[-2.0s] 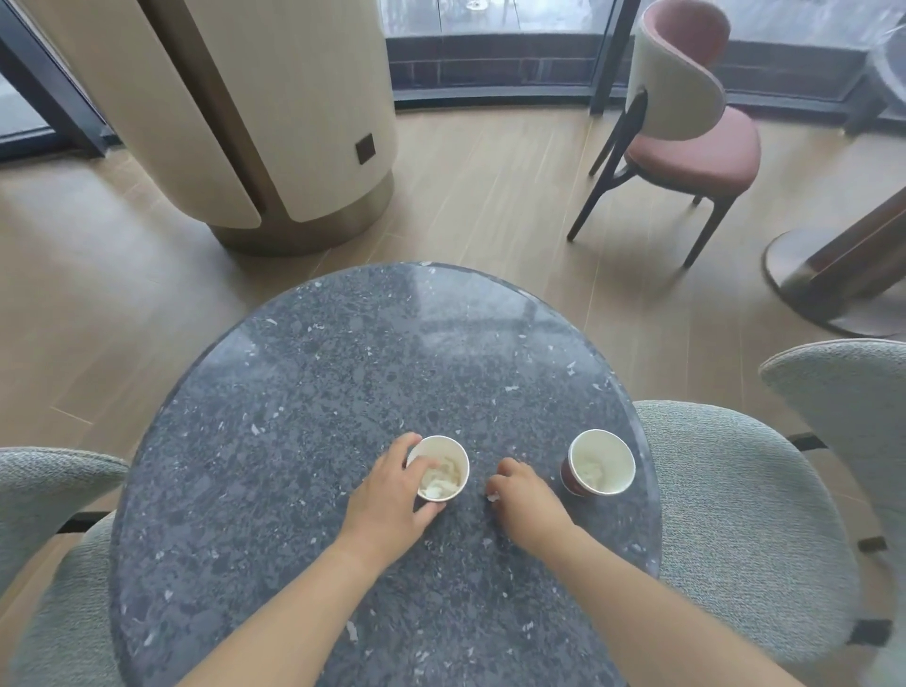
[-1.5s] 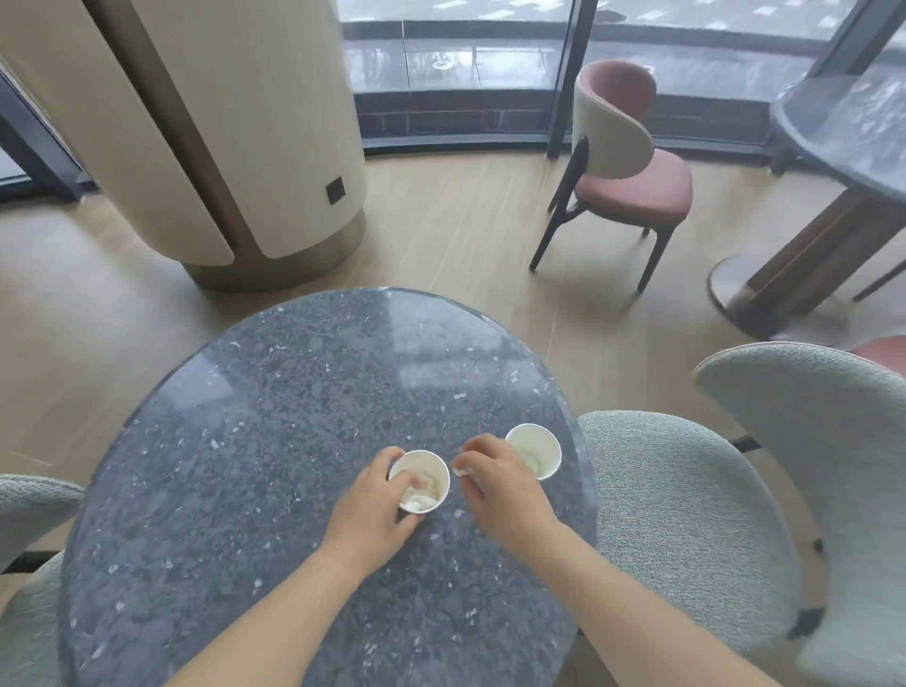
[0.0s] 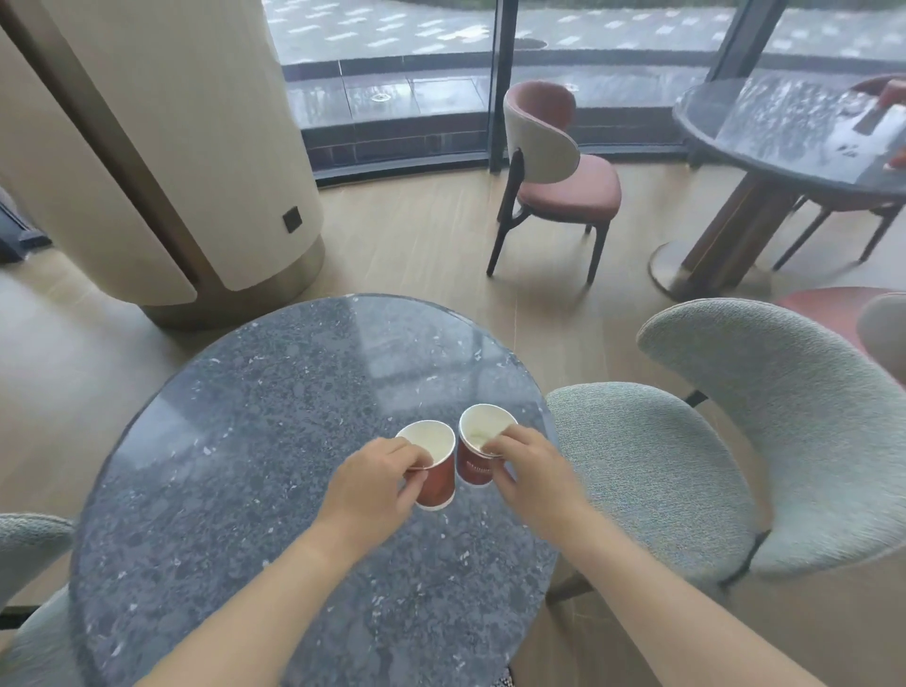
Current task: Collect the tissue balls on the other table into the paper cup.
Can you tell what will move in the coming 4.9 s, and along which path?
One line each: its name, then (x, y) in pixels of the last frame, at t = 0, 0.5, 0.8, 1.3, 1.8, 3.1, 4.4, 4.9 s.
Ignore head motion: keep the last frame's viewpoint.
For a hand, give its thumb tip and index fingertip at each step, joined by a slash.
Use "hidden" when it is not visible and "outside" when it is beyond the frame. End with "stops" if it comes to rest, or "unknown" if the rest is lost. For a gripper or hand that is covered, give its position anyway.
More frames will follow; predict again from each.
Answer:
red paper cup with tissues: (429, 460) (507, 604) outside outside outside outside outside outside
red paper cup with tissues: (484, 441) (581, 610) outside outside outside outside outside outside
left hand: (422, 473)/(427, 468) (489, 610)/(498, 610) outside outside outside outside outside outside
right hand: (496, 460)/(485, 453) (597, 655)/(584, 635) outside outside outside outside outside outside

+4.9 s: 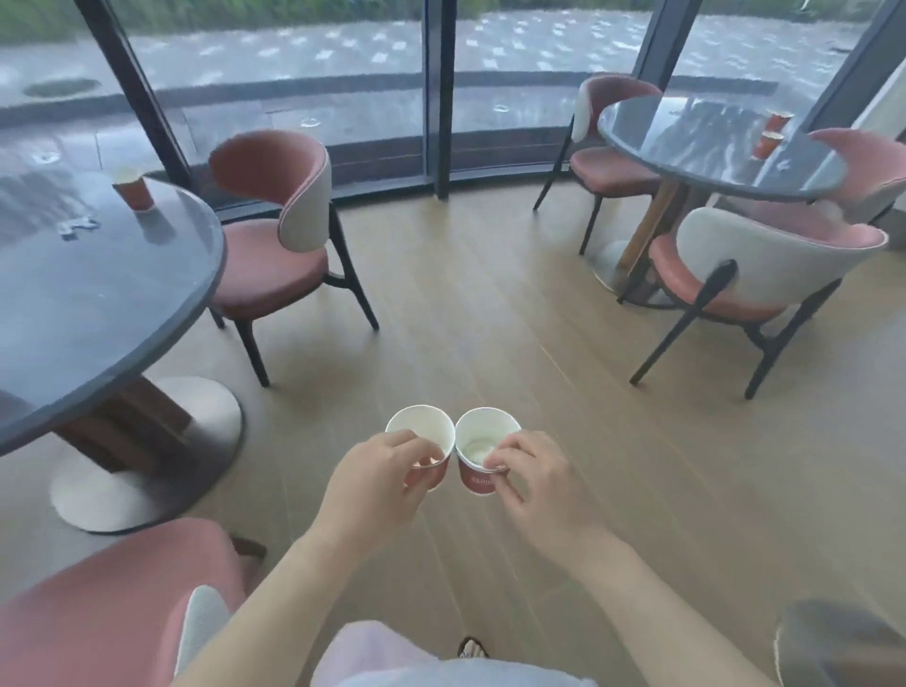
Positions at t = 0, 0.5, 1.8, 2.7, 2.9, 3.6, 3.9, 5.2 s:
red paper cup with tissues: (423, 441) (296, 346) (102, 238) (3, 285) outside outside outside outside
red paper cup with tissues: (486, 446) (349, 342) (143, 227) (47, 275) (16, 286) (13, 296) stops
left hand: (434, 471)/(438, 468) (308, 354)/(308, 351) (103, 231)/(108, 228) (14, 274)/(15, 270) outside outside outside outside
right hand: (504, 475)/(492, 470) (357, 346)/(348, 342) (146, 214)/(144, 213) (52, 257)/(52, 256) (23, 267)/(24, 267) outside outside outside

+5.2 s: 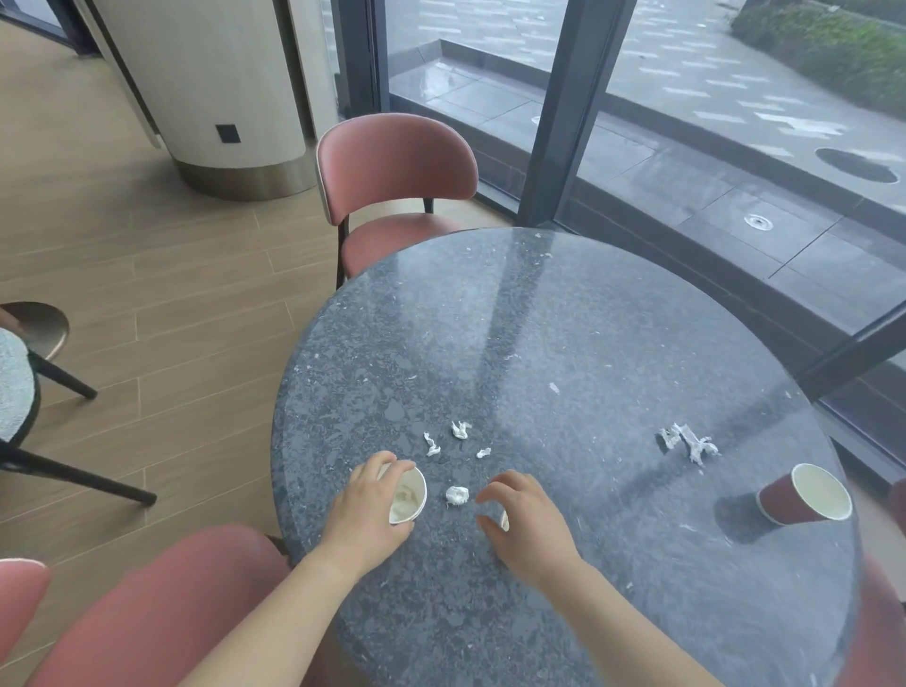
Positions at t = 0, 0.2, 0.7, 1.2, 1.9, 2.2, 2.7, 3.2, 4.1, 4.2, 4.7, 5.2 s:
red paper cup with tissues: (405, 494) (404, 481) (416, 484) (416, 484) (407, 422) (407, 416) (430, 450) (438, 445) (421, 442) stops
round white tissue ball: (456, 496) (456, 496) (456, 496) (456, 496) (456, 496) (456, 496) (456, 496) (456, 496) (493, 498) (498, 498) (524, 499) hidden
crumpled white tissue piece: (460, 429) (460, 429) (460, 429) (460, 429) (457, 434) (436, 448) (526, 459) (539, 505) hidden hidden hidden hidden
twisted white tissue piece: (430, 445) (430, 445) (430, 445) (430, 445) (430, 445) (437, 446) (526, 458) (527, 501) hidden hidden hidden hidden
left hand: (415, 517)/(413, 462) (427, 499)/(405, 439) (420, 448)/(418, 451) (420, 437)/(416, 453) (407, 391)/(401, 410) (406, 386)/(398, 405) (431, 416)/(424, 434) (449, 449)/(439, 430) (458, 494)/(481, 483) (463, 490)/(484, 482) (532, 504)/(551, 488) (513, 507)/(528, 484)
right hand: (478, 511)/(473, 494) (474, 492)/(469, 478) (455, 477)/(451, 463) (454, 485)/(447, 471) (455, 446)/(446, 420) (434, 448)/(427, 443) (515, 457)/(506, 460) (531, 506)/(521, 500) (563, 495)/(552, 489) (567, 496)/(556, 491) (579, 510)/(567, 501) (584, 516)/(576, 509)

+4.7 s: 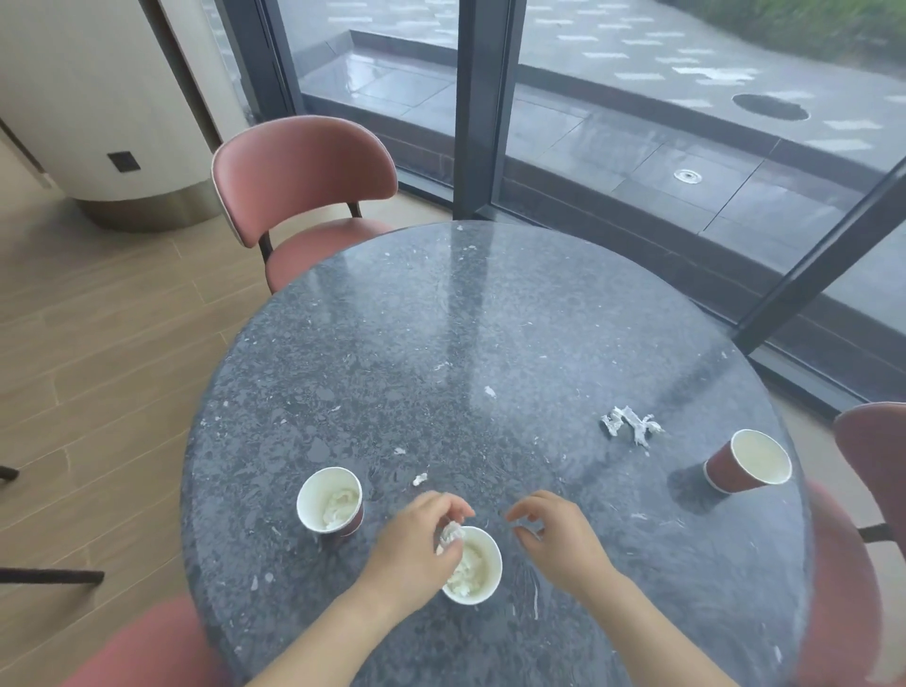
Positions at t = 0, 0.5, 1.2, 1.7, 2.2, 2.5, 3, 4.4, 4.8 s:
red paper cup with tissues: (330, 501) (330, 501) (330, 501) (346, 521) (361, 541) (370, 552) (391, 550) (613, 488) (611, 511)
red paper cup with tissues: (470, 567) (470, 567) (470, 567) (470, 567) (470, 567) (470, 567) (477, 556) (674, 555) (674, 555)
small white tissue scrap: (420, 479) (420, 479) (420, 479) (415, 480) (442, 487) hidden hidden hidden hidden
left hand: (459, 539)/(476, 518) (445, 542)/(459, 512) (388, 447)/(392, 435) (363, 464)/(360, 483) (373, 474)/(371, 495) (391, 484)/(390, 491) (401, 563)/(399, 496) (642, 488)/(610, 441) (634, 432)/(616, 407)
right hand: (518, 528)/(505, 521) (523, 535)/(513, 529) (466, 471)/(457, 464) (416, 479)/(419, 474) (442, 488)/(450, 486) (461, 532)/(457, 508) (506, 542)/(492, 518) (712, 461)/(687, 447) (666, 429)/(650, 413)

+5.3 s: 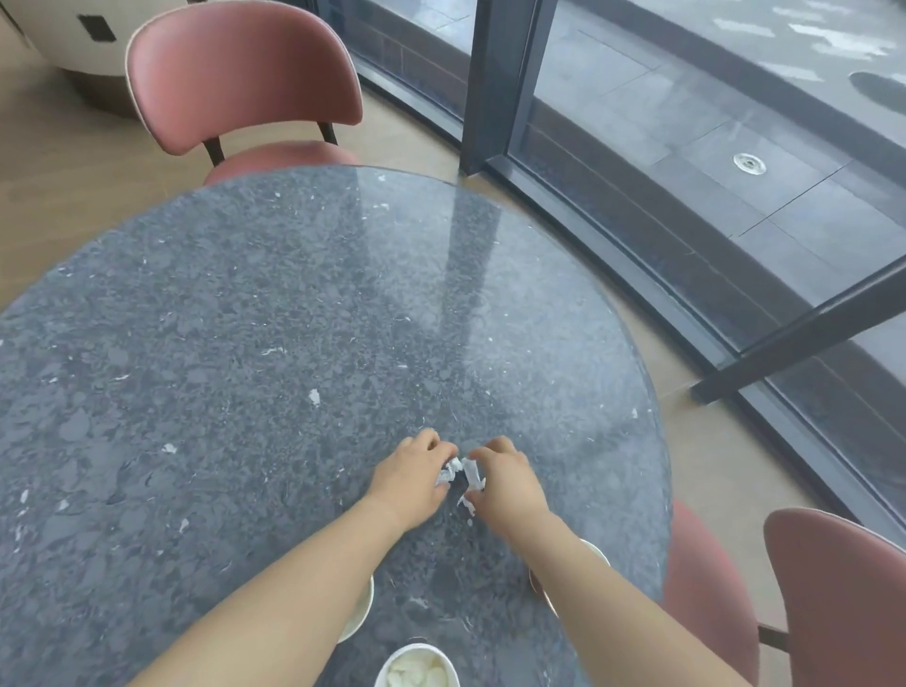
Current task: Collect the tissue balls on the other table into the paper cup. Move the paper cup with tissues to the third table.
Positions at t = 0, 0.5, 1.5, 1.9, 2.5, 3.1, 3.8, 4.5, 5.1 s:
red paper cup with tissues: (358, 606) (358, 606) (335, 593) (356, 578) (521, 555) (577, 587) (403, 558) (343, 644) outside
red paper cup with tissues: (418, 669) (418, 669) (418, 669) (418, 669) (418, 669) (418, 669) (418, 669) (421, 663) outside
red paper cup: (583, 564) (583, 564) (583, 564) (583, 564) (583, 564) hidden hidden hidden outside
bunch of torn tissue scraps: (462, 475) (446, 489) (325, 622) hidden hidden hidden hidden hidden hidden
left hand: (447, 476)/(453, 453) (429, 482)/(435, 474) (302, 608)/(317, 563) (355, 635)/(376, 544) (537, 612)/(558, 520) (593, 640)/(622, 561) (422, 613)/(433, 522) outside/(354, 625) outside
right hand: (472, 488)/(469, 457) (462, 488)/(451, 478) (339, 605)/(339, 566) (489, 629)/(470, 596) (599, 653)/(595, 609) (643, 677)/(648, 632) outside/(448, 684) outside outside

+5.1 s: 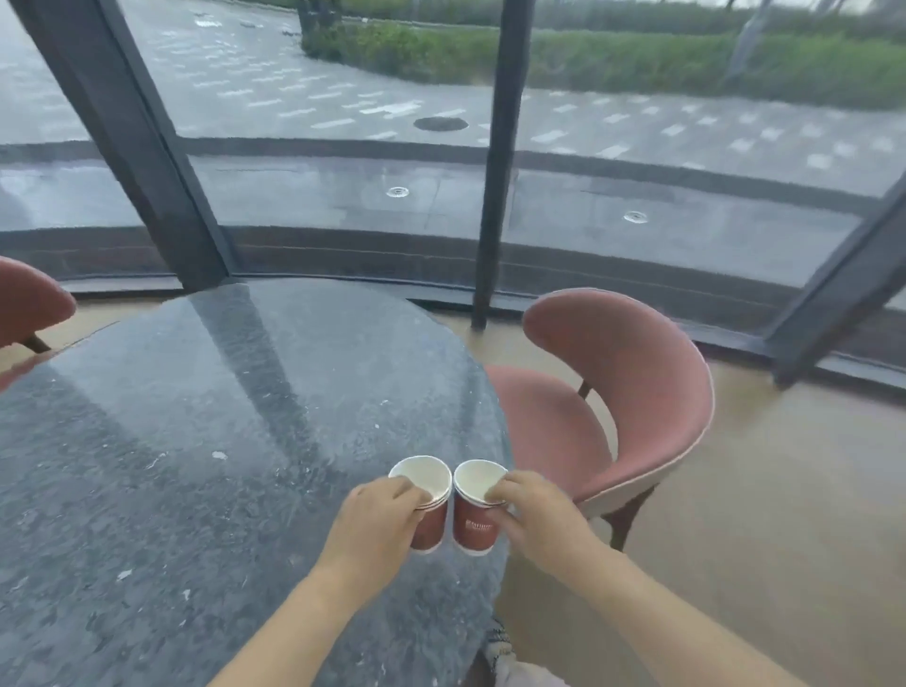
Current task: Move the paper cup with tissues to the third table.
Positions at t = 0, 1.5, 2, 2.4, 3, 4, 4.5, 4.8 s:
red paper cup with tissues: (423, 490) outside hidden hidden hidden hidden hidden hidden
red paper cup: (429, 528) outside hidden hidden hidden hidden hidden hidden
left hand: (418, 502)/(424, 499) outside unknown

